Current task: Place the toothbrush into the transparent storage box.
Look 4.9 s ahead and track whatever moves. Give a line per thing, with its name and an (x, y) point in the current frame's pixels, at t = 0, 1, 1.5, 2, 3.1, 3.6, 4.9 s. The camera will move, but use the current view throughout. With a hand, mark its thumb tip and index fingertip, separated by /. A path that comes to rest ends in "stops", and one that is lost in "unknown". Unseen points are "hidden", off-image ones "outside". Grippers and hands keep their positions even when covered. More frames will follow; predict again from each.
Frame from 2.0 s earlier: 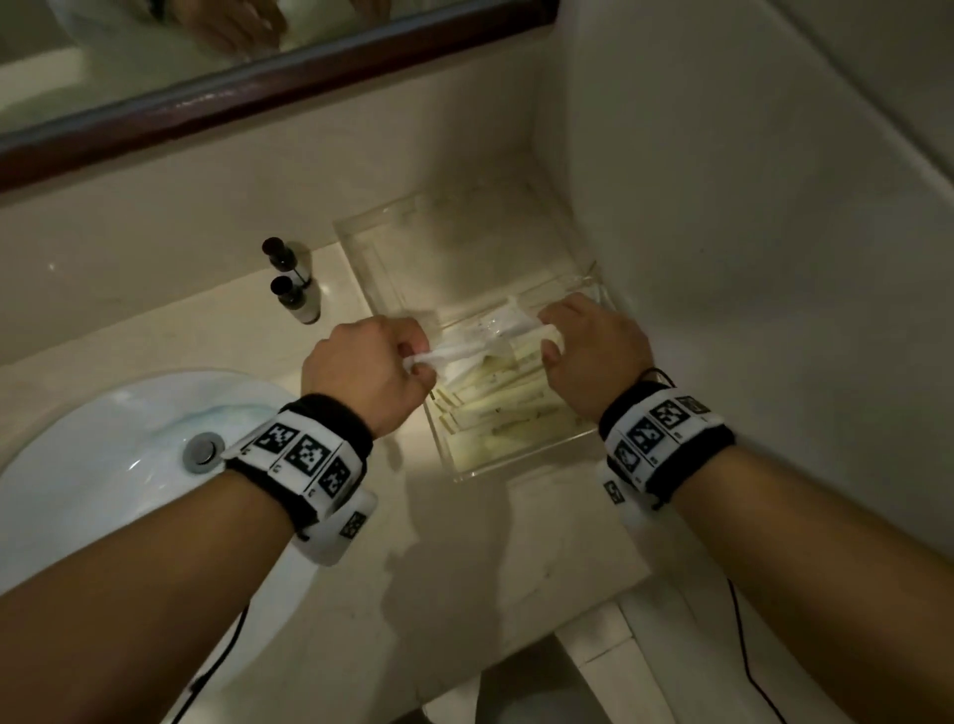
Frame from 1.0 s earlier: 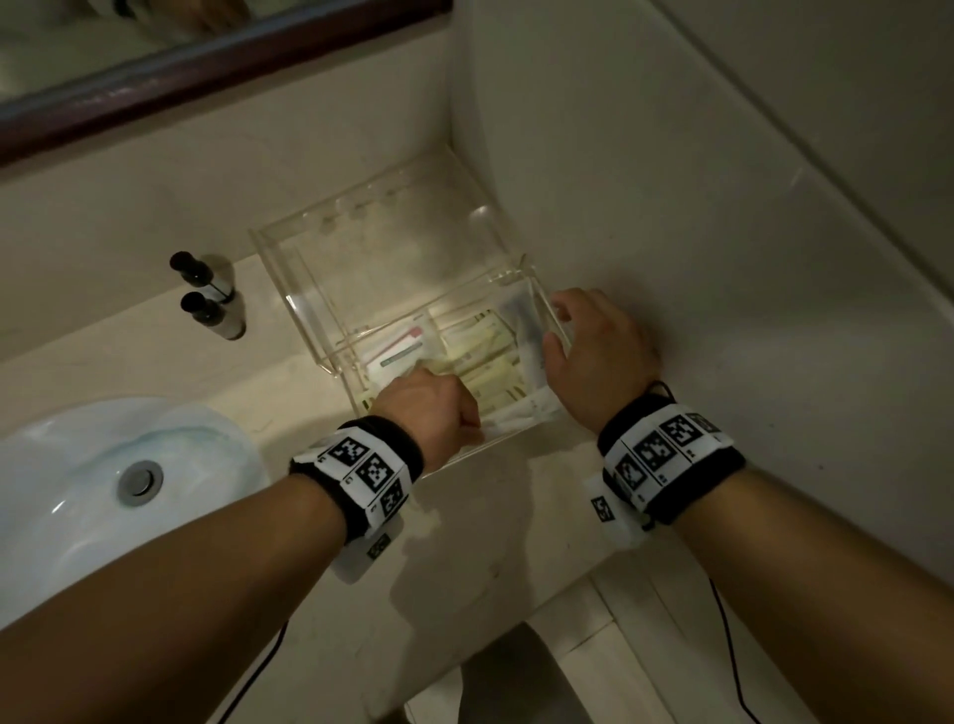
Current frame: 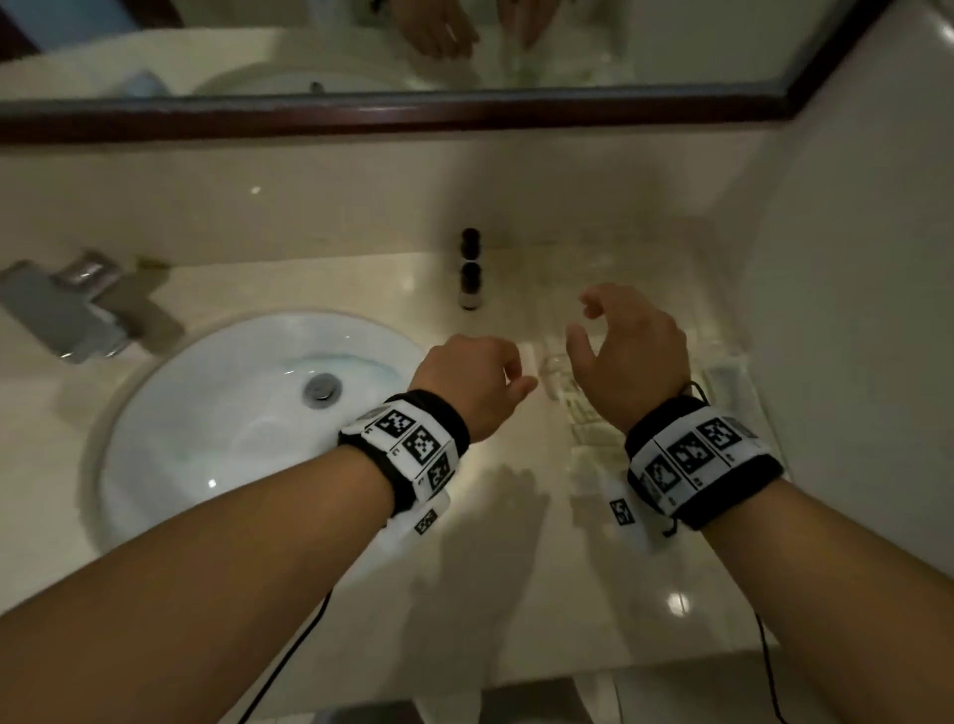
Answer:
toothbrush in white wrapper: hidden outside outside outside (439, 329) (649, 354) (664, 443)
left hand: (539, 377)/(517, 386) outside outside outside (433, 284)/(425, 322) (656, 347)/(631, 361) (667, 449)/(643, 436)
right hand: (574, 327)/(582, 304) outside outside (9, 329)/(13, 306) (564, 271)/(569, 246) (761, 322)/(769, 302) (772, 338)/(778, 322)

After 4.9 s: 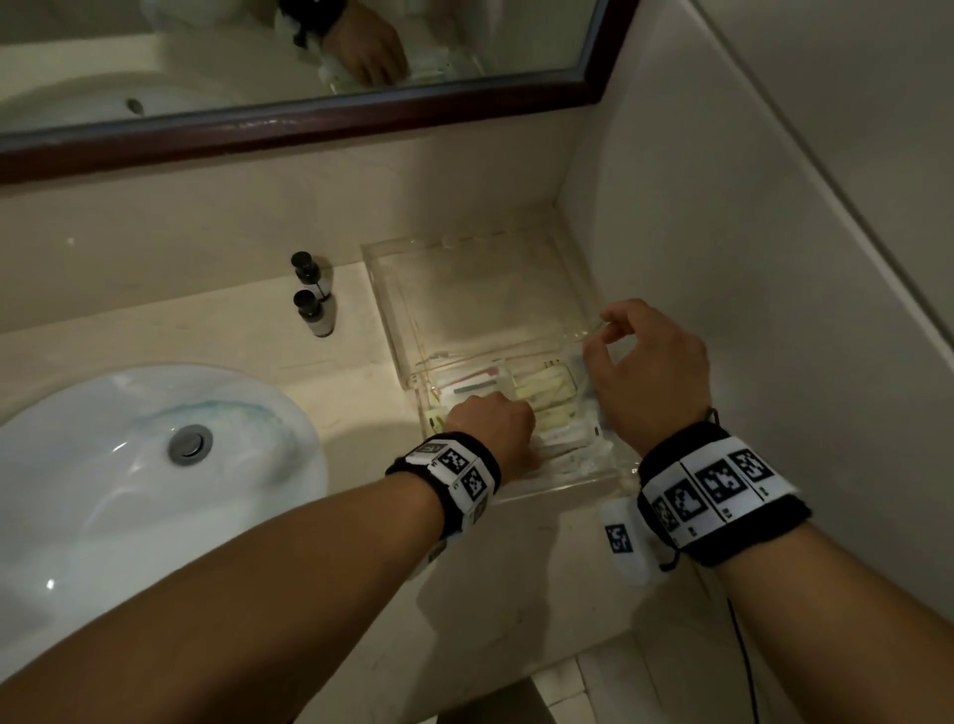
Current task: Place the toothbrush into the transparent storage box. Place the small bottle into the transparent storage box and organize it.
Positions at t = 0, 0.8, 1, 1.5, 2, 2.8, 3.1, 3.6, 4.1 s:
toothbrush in white wrapper: (537, 442) (512, 458) stops
small black-capped bottle: (313, 313) (322, 312) (324, 311) (332, 281) (538, 343) (538, 366) stops
small black-capped bottle: (310, 275) (310, 275) (310, 275) (310, 275) (310, 275) (310, 275) (310, 275) (311, 268) (417, 274)
left hand: (534, 450)/(512, 440) (321, 320)/(322, 301) (314, 314)/(319, 304) (342, 278)/(326, 266) (525, 349)/(514, 338) (504, 345)/(508, 341) (380, 270)/(372, 245) (316, 272)/(310, 260) (425, 275)/(408, 261)
right hand: (593, 332)/(600, 314) (492, 284)/(499, 267) (489, 282)/(496, 265) (486, 295)/(497, 275) (594, 314)/(604, 293) (592, 332)/(599, 315) (541, 309)/(548, 293) (522, 309)/(528, 288) (558, 314)/(565, 296)

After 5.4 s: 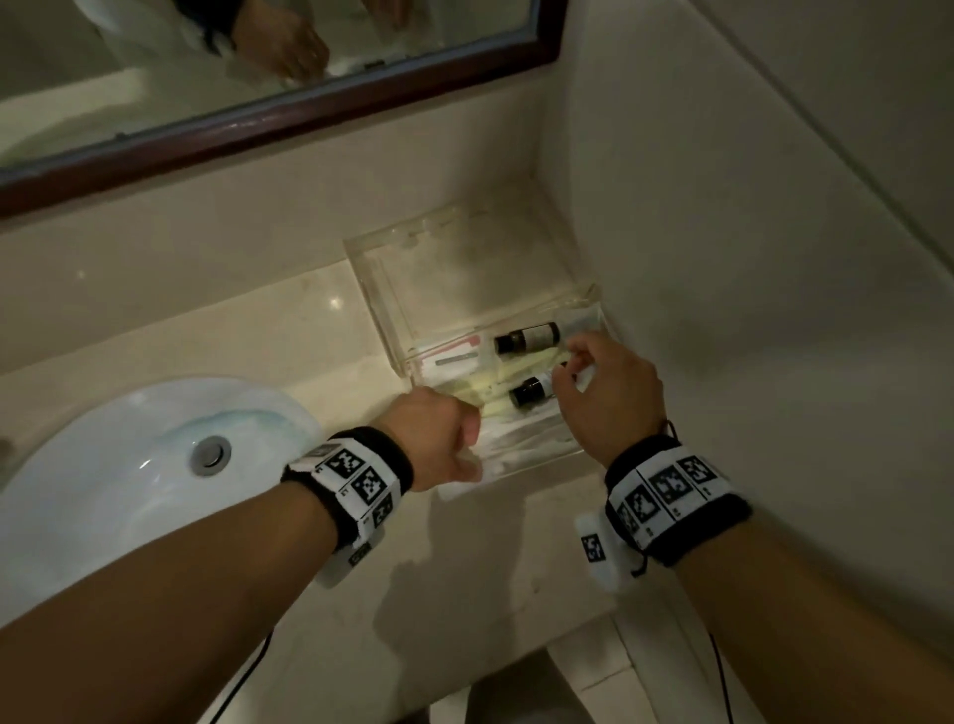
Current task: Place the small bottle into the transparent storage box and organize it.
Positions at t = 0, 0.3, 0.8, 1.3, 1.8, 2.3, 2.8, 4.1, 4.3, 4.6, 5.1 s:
small white packet with pink stripe: (450, 358) (450, 358) (450, 358) (450, 358) (450, 358) (450, 358) (450, 358) (472, 374) stops
left hand: (486, 468)/(470, 446) (479, 457)/(485, 450) (522, 441)/(517, 427) (546, 431)/(484, 363) (551, 422)/(480, 371) (525, 422)/(490, 387) (519, 424)/(489, 401) (569, 465)/(500, 366) (559, 470)/(506, 373) (557, 460)/(502, 374) (556, 452)/(494, 372)
right hand: (561, 364)/(566, 346) (569, 381)/(576, 365) (568, 401)/(585, 357) (528, 408)/(535, 344) (532, 398)/(543, 349) (478, 365)/(481, 357) (474, 352)/(481, 348) (545, 400)/(558, 341) (545, 399)/(561, 338) (546, 396)/(562, 337) (557, 363)/(603, 322)

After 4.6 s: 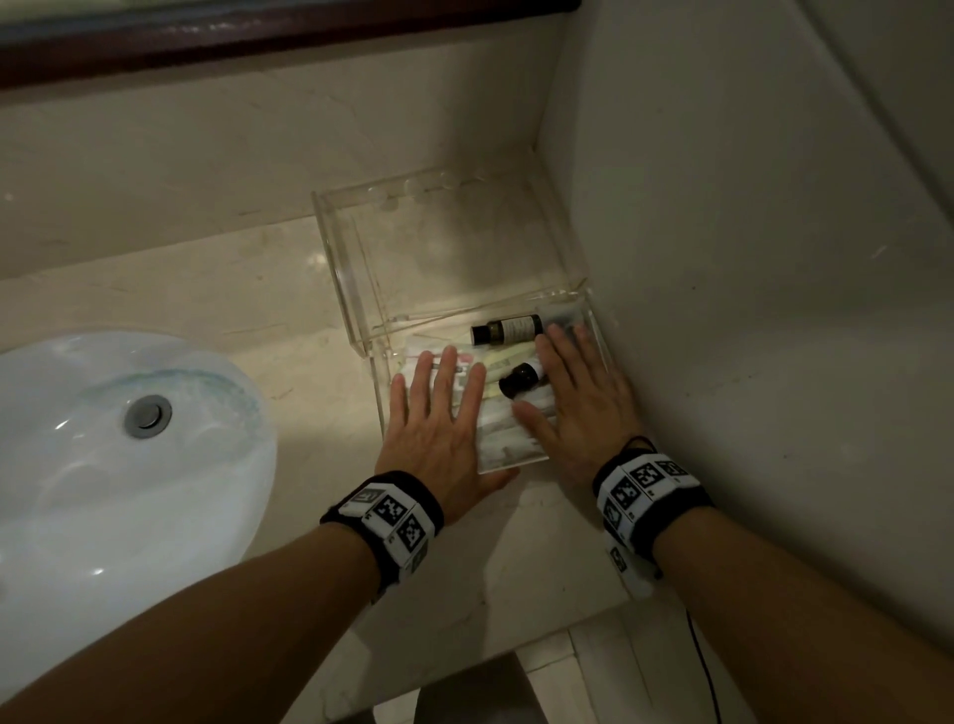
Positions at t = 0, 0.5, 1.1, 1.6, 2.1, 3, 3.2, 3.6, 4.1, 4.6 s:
transparent storage box drawer: (493, 387) (493, 387) (484, 367) (484, 365) (480, 373) (463, 325) (461, 324) (460, 324) (457, 318) (459, 312)
small white packet with pink stripe: (440, 363) (425, 366) (360, 257) stops
left hand: (523, 467)/(475, 366) (522, 459)/(466, 363) (515, 442)/(465, 347) (506, 448)/(471, 346) (383, 403)/(362, 436) (355, 342)/(351, 388) (363, 336)/(362, 388) (360, 350)/(371, 386) (365, 339)/(369, 376) (367, 329)/(371, 371)
right hand: (519, 398)/(544, 333) (535, 362)/(591, 322) (551, 346)/(597, 313) (565, 347)/(587, 329) (582, 356)/(592, 356) (577, 330)/(577, 331) (552, 311)/(570, 323) (502, 297)/(569, 303) (488, 394)/(511, 317) (498, 366)/(512, 333)

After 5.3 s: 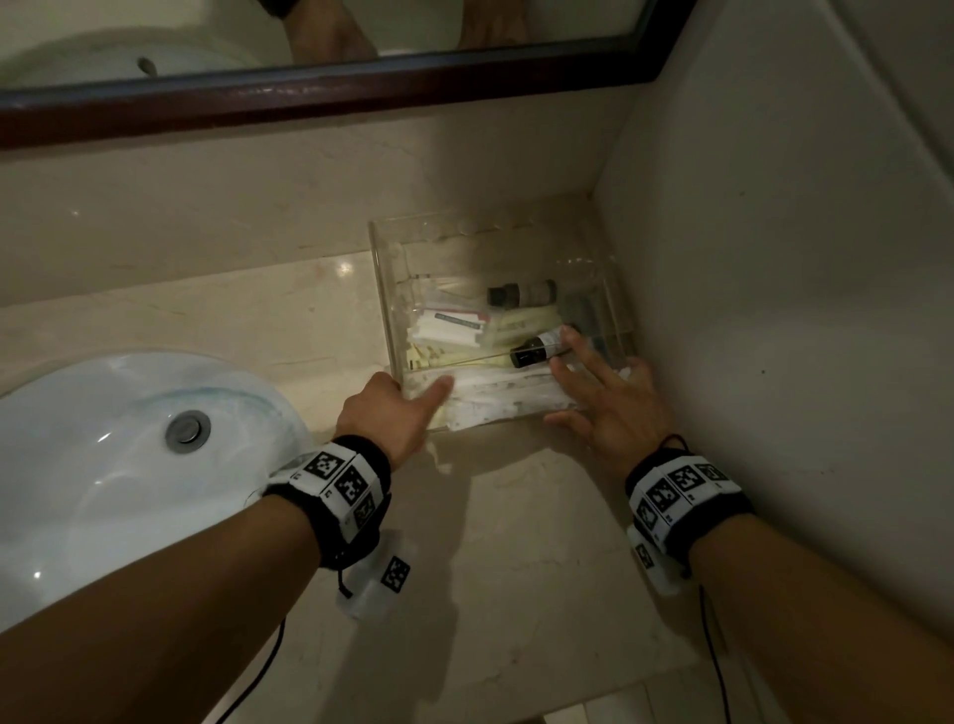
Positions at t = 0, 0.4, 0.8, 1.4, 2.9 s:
transparent storage box drawer: (507, 349) (504, 340) (502, 333) (497, 322) (491, 296)
left hand: (457, 370)/(411, 398) (464, 386)/(400, 394) (465, 368)/(416, 400) (449, 368)/(388, 361) (448, 372)/(386, 340)
right hand: (544, 409)/(550, 366) (546, 402)/(557, 350) (547, 394)/(574, 348) (556, 370)/(590, 355) (559, 358)/(603, 297)

